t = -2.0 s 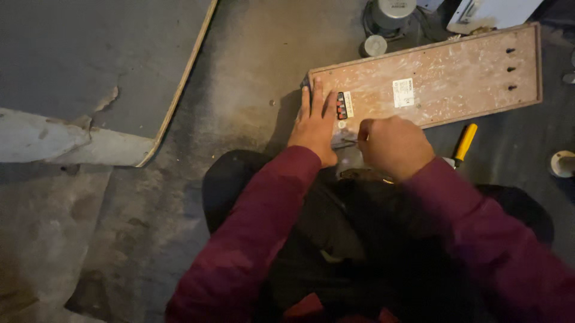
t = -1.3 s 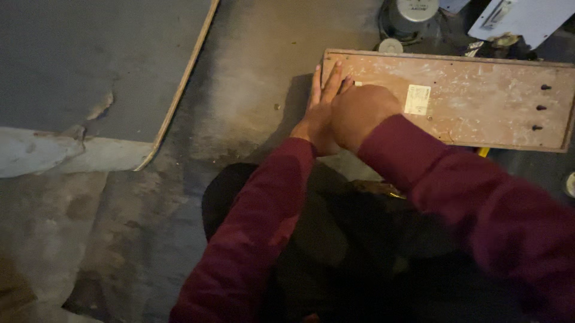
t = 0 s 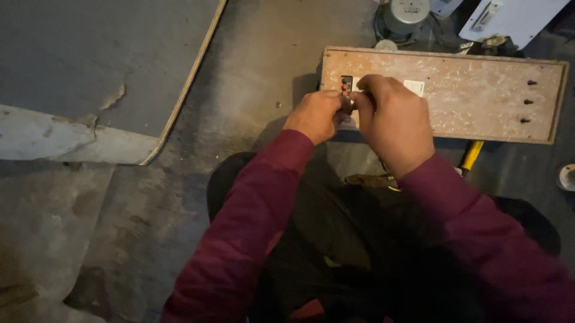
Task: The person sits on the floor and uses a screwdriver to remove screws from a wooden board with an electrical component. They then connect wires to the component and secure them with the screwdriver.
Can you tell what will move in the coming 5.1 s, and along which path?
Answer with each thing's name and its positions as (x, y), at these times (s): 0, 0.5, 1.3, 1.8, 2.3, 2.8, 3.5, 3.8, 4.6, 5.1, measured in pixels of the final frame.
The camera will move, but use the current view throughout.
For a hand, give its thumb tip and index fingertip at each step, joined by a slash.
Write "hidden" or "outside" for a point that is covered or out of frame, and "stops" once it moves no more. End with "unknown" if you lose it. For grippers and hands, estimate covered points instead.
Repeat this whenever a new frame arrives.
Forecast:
wooden speaker box: (442, 96) (440, 96) (445, 87) (443, 95) (452, 83) (456, 96) (445, 83) (419, 69) (453, 70) (454, 67)
dark-handled screwdriver: (354, 106) (355, 128) (359, 105) (351, 102) (364, 95) (361, 101) (362, 107) (345, 117) (374, 127) (362, 123)
left hand: (342, 117)/(348, 109) (346, 125)/(353, 119) (329, 97)/(322, 71) (339, 72)/(329, 70) (347, 55)/(337, 66) (346, 60)/(335, 66) (333, 63)/(323, 70) (302, 76)/(294, 85) (342, 87)/(334, 93) (339, 85)/(327, 90)
right hand: (357, 92)/(364, 86) (351, 123)/(370, 128) (365, 102)/(381, 104) (358, 97)/(374, 97) (363, 94)/(382, 101) (365, 101)/(386, 97) (366, 105)/(383, 115) (350, 118)/(365, 125) (386, 133)/(394, 136) (378, 128)/(380, 128)

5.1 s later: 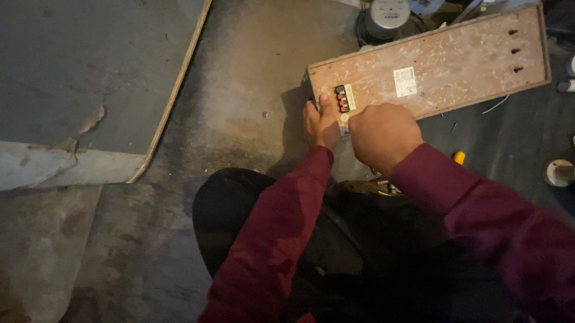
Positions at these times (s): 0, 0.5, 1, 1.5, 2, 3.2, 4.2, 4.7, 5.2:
wooden speaker box: (431, 72) (430, 72) (442, 76) (439, 69) (446, 96) (430, 77) (429, 79) (431, 80) (433, 77)
dark-handled screwdriver: (349, 133) (345, 141) (355, 128) (366, 112) (372, 149) (361, 125) (359, 122) (361, 127) (361, 121)
left hand: (324, 95)/(313, 100) (322, 98)/(307, 103) (341, 118)/(329, 97) (354, 124)/(364, 116) (360, 153)/(371, 148) (349, 142)/(353, 81) (345, 136)/(346, 80) (333, 132)/(353, 76) (339, 130)/(350, 76)
right hand: (364, 136)/(367, 136) (363, 147)/(371, 147) (353, 128)/(353, 115) (383, 81)/(370, 83) (391, 126)/(383, 143) (388, 98)/(382, 115) (371, 107)/(369, 103) (390, 110)/(383, 117) (380, 96)/(371, 95)

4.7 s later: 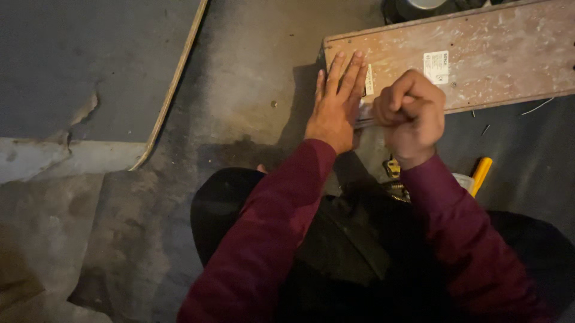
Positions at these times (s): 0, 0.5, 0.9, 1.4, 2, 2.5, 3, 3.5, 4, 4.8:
dark-handled screwdriver: (373, 119) (374, 113) (390, 115) (402, 115) (395, 105) (397, 108) (371, 112) (374, 112) (374, 112) (370, 116)
left hand: (341, 120)/(366, 56) (349, 118)/(362, 56) (348, 115)/(365, 54) (351, 126)/(366, 53) (341, 104)/(362, 52) (348, 106)/(367, 49) (359, 122)/(363, 54) (362, 123)/(367, 56) (366, 122)/(370, 52) (369, 115)/(371, 51)
right hand: (410, 100)/(401, 108) (398, 83)/(387, 82) (422, 92)/(413, 90) (411, 107)/(423, 99) (381, 91)/(400, 89) (380, 108)/(399, 108) (381, 109)/(401, 102) (389, 110)/(403, 107) (397, 117)/(406, 116) (386, 127)/(393, 119)

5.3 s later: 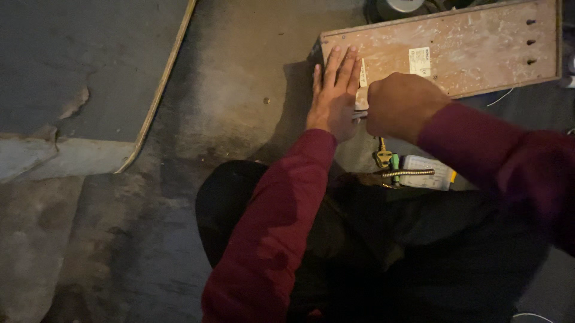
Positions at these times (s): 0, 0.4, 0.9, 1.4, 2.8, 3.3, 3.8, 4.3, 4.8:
dark-handled screwdriver: (364, 111) (364, 112) (363, 116) (369, 106) (380, 104) (371, 108) (369, 107) (374, 106) (368, 106)
right hand: (380, 122)/(390, 113) (384, 125)/(387, 116) (385, 128)/(392, 126) (383, 108)/(394, 104) (385, 115)/(397, 116) (378, 104)/(401, 98) (379, 108)/(400, 104) (381, 105)/(405, 108) (383, 100)/(394, 93)

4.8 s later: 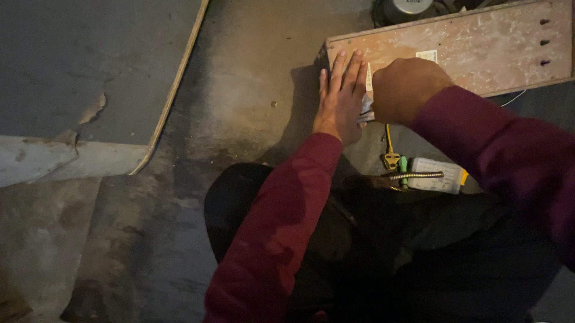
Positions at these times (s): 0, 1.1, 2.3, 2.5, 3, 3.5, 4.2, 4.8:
left hand: (360, 123)/(363, 62) (346, 113)/(370, 90) (347, 131)/(347, 61) (358, 129)/(345, 56) (349, 115)/(351, 53) (360, 124)/(352, 54) (364, 125)/(348, 54) (363, 124)/(347, 53)
right hand: (384, 106)/(396, 98) (382, 110)/(401, 101) (375, 129)/(394, 128) (371, 115)/(383, 116) (380, 119)/(392, 115) (383, 113)/(389, 121) (367, 99)/(381, 88) (365, 124)/(376, 99)

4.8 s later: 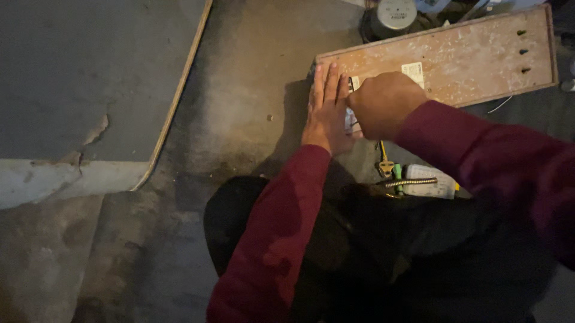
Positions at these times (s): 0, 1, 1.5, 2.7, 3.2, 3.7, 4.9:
left hand: (360, 137)/(342, 72) (349, 135)/(345, 73) (359, 134)/(345, 73) (358, 137)/(346, 74) (358, 135)/(343, 72) (356, 130)/(346, 71) (338, 127)/(343, 73)
right hand: (361, 135)/(370, 113) (377, 121)/(379, 117) (364, 129)/(376, 116) (375, 133)/(381, 123) (372, 129)/(382, 120) (376, 128)/(381, 120) (376, 131)/(383, 128)

